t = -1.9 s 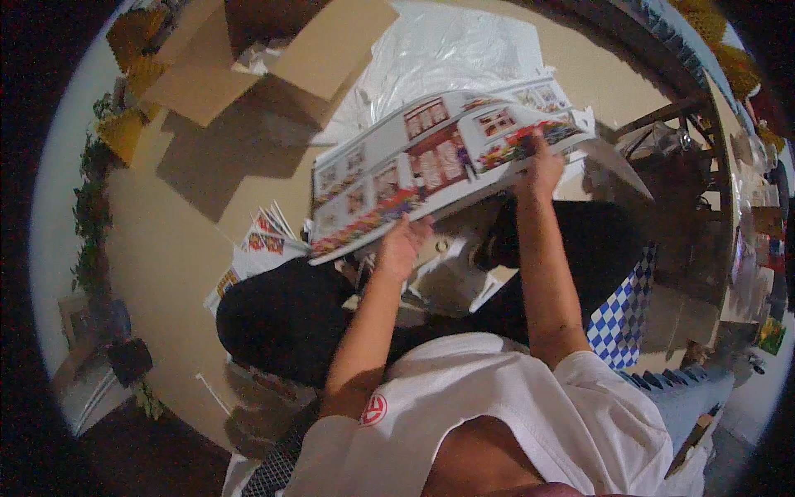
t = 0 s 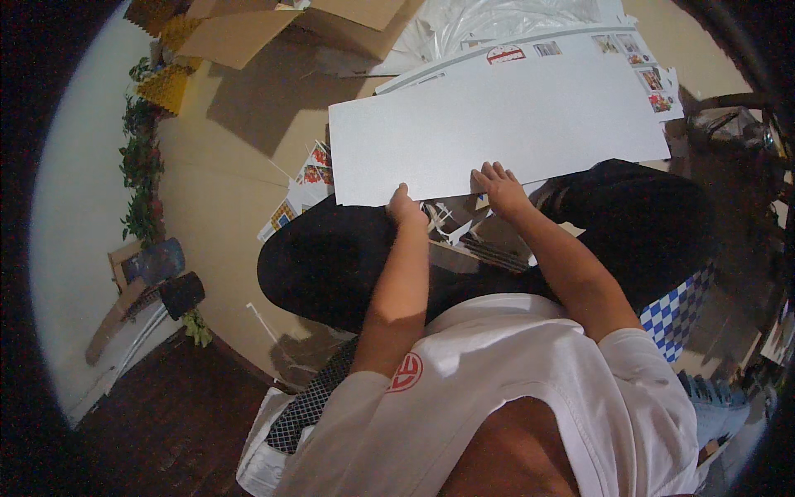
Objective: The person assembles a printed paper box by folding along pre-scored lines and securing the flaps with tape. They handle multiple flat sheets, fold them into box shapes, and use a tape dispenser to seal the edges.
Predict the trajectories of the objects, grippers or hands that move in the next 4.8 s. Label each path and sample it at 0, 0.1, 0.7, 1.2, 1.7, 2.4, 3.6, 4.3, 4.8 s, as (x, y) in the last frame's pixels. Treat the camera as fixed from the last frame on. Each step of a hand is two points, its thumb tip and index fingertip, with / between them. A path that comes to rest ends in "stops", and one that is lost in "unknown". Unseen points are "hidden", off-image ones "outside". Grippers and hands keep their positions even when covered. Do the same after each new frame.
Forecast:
printed paper sheet with house facade and flowers: (494, 127) (492, 129) (521, 123) (530, 110) (512, 111) (506, 113) (496, 158) (543, 171) (472, 180)
left hand: (401, 184)/(401, 187) (406, 183)/(402, 186) (476, 196)/(460, 184) (490, 197)/(489, 177) (443, 143)/(433, 145) (411, 160)/(420, 161) (486, 155)/(477, 136) (448, 151)/(445, 124) (430, 141)/(429, 88)
right hand: (492, 192)/(475, 171) (486, 194)/(470, 171) (469, 182)/(464, 172) (509, 109)/(514, 103) (516, 114)/(525, 113) (451, 102)/(440, 102) (529, 160)/(527, 139) (525, 31)/outside (493, 196)/(502, 74)

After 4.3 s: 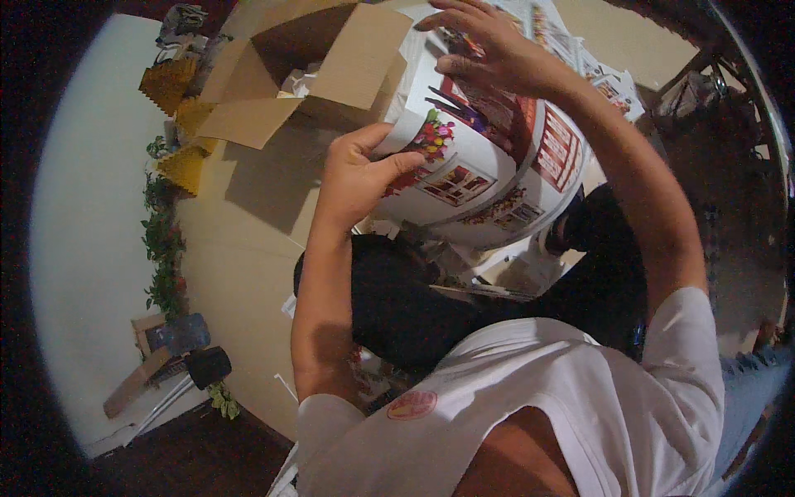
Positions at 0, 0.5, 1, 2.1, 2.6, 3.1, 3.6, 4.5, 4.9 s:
printed paper sheet with house facade and flowers: (497, 155) (436, 168) (465, 174) (458, 173) (472, 132) (489, 189) (490, 199) (467, 124) (483, 125)
left hand: (422, 157)/(418, 142) (397, 143)/(392, 113) (417, 165)/(415, 129) (311, 121)/(305, 105) (258, 113)/(285, 101) (437, 220)/(439, 207) (441, 249)/(445, 229) (387, 145)/(398, 141) (384, 146)/(392, 144)
right hand: (448, 63)/(438, 32) (456, 178)/(444, 96) (469, 184)/(463, 109) (545, 174)/(540, 152) (633, 134)/(627, 112) (565, 198)/(565, 190) (543, 177)/(548, 175) (562, 118)/(558, 126) (563, 120)/(558, 123)

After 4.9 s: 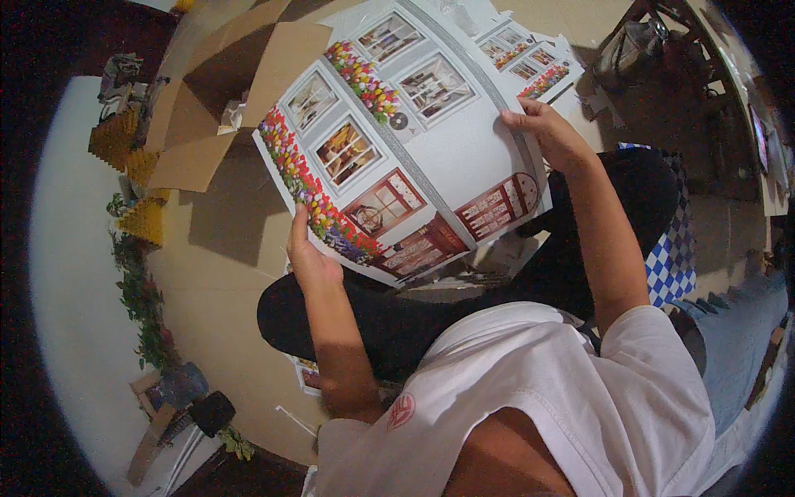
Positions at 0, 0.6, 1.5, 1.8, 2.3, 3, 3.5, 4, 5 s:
printed paper sheet with house facade and flowers: (404, 147) (409, 111) (463, 163) (447, 170) (463, 156) (469, 165) (471, 175) (476, 154) (460, 155)
left hand: (299, 204)/(308, 194) (439, 132)/(387, 54) (465, 136)/(448, 96) (467, 131)/(457, 105) (448, 234)/(412, 169) (418, 248)/(420, 228) (423, 229)/(415, 204) (391, 186)/(391, 184) (384, 160)/(383, 159)
right hand: (502, 117)/(495, 117) (497, 115)/(475, 97) (484, 118)/(465, 95) (481, 97)/(477, 73) (548, 93)/(554, 73) (590, 87)/(595, 64) (585, 73)/(574, 76) (564, 92)/(535, 58) (551, 98)/(534, 61)

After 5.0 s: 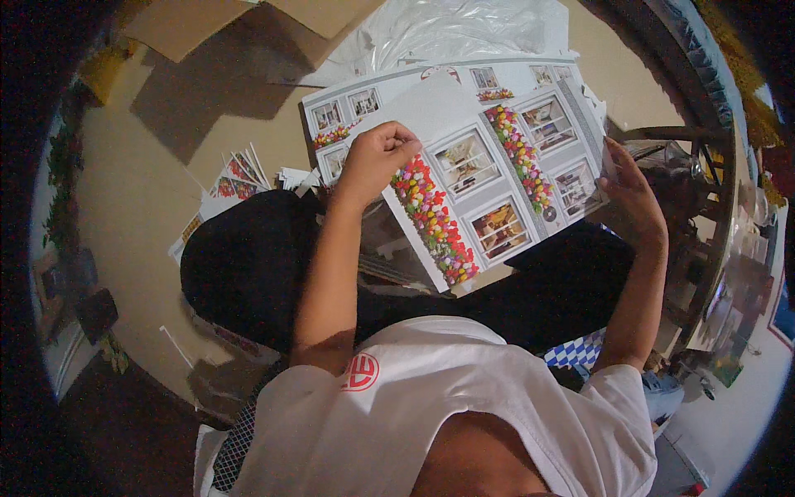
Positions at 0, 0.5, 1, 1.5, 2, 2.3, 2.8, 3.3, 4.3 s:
printed paper sheet with house facade and flowers: (497, 186) (494, 174) (487, 189) (484, 187) (460, 126) (474, 147) (463, 177) (464, 166) (489, 173)
left hand: (418, 149)/(415, 147) (393, 136)/(391, 141) (326, 138)/(321, 137) (381, 163)/(380, 162) (353, 108)/(348, 103) (350, 133)/(353, 122) (360, 150)/(375, 141) (360, 165)/(380, 146) (494, 178)/(490, 124)
right hand: (603, 185)/(605, 142) (604, 191)/(603, 143) (602, 195)/(594, 153) (601, 196)/(594, 157) (615, 174)/(609, 150) (572, 190)/(565, 180) (590, 120)/(546, 143) (511, 150)/(509, 158) (499, 156)/(494, 159)

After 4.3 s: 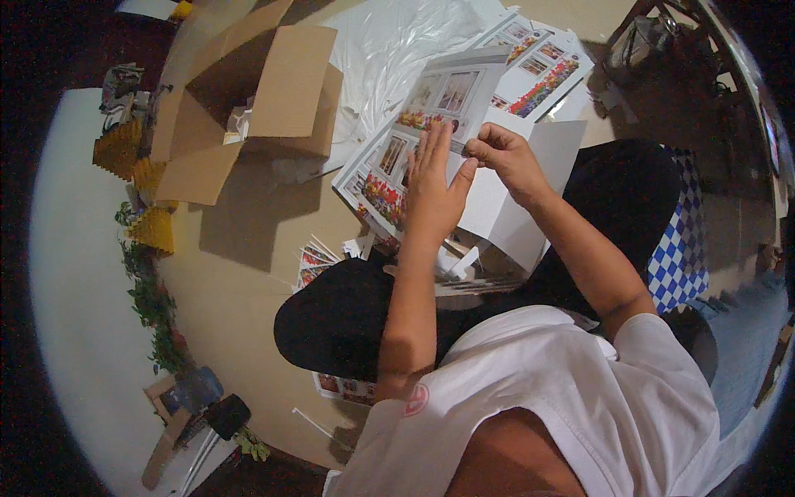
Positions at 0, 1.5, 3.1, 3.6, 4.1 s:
printed paper sheet with house facade and flowers: (472, 162) (476, 179) (468, 161) (474, 151) (465, 155)
left hand: (475, 163)/(446, 124) (431, 169)/(433, 140) (409, 187)/(404, 172) (399, 184)/(393, 170) (401, 183)/(397, 167)
right hand: (470, 143)/(473, 148) (480, 125)/(460, 95) (495, 100)/(481, 92) (497, 78)/(482, 75) (496, 77)/(482, 66)

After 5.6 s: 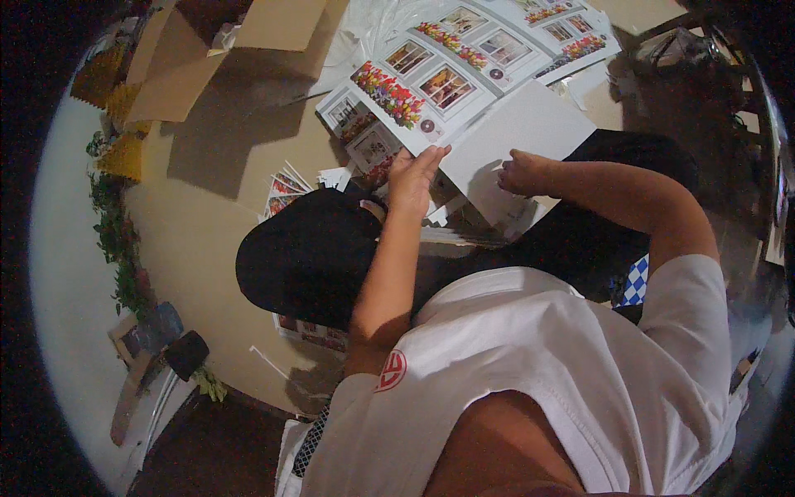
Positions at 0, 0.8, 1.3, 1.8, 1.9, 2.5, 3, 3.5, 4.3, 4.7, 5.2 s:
printed paper sheet with house facade and flowers: (470, 109) (449, 82) (450, 90) (463, 87) (466, 82) (461, 84) (457, 86) (451, 86) (443, 87) stops
left hand: (435, 150)/(430, 139) (429, 145)/(424, 133) (422, 147)/(417, 129) (421, 147)/(413, 135) (420, 147)/(412, 134) (408, 148)/(399, 136) (401, 149)/(392, 143) (395, 148)/(386, 142) (394, 152)/(388, 151) stops
right hand: (527, 186)/(508, 179) (487, 142)/(483, 134) (489, 128)/(484, 119) (475, 120)/(476, 110) (475, 120)/(474, 110) (553, 53)/(545, 40) (543, 71)/(535, 56) (529, 75)/(525, 62) (516, 68)/(513, 60) stops

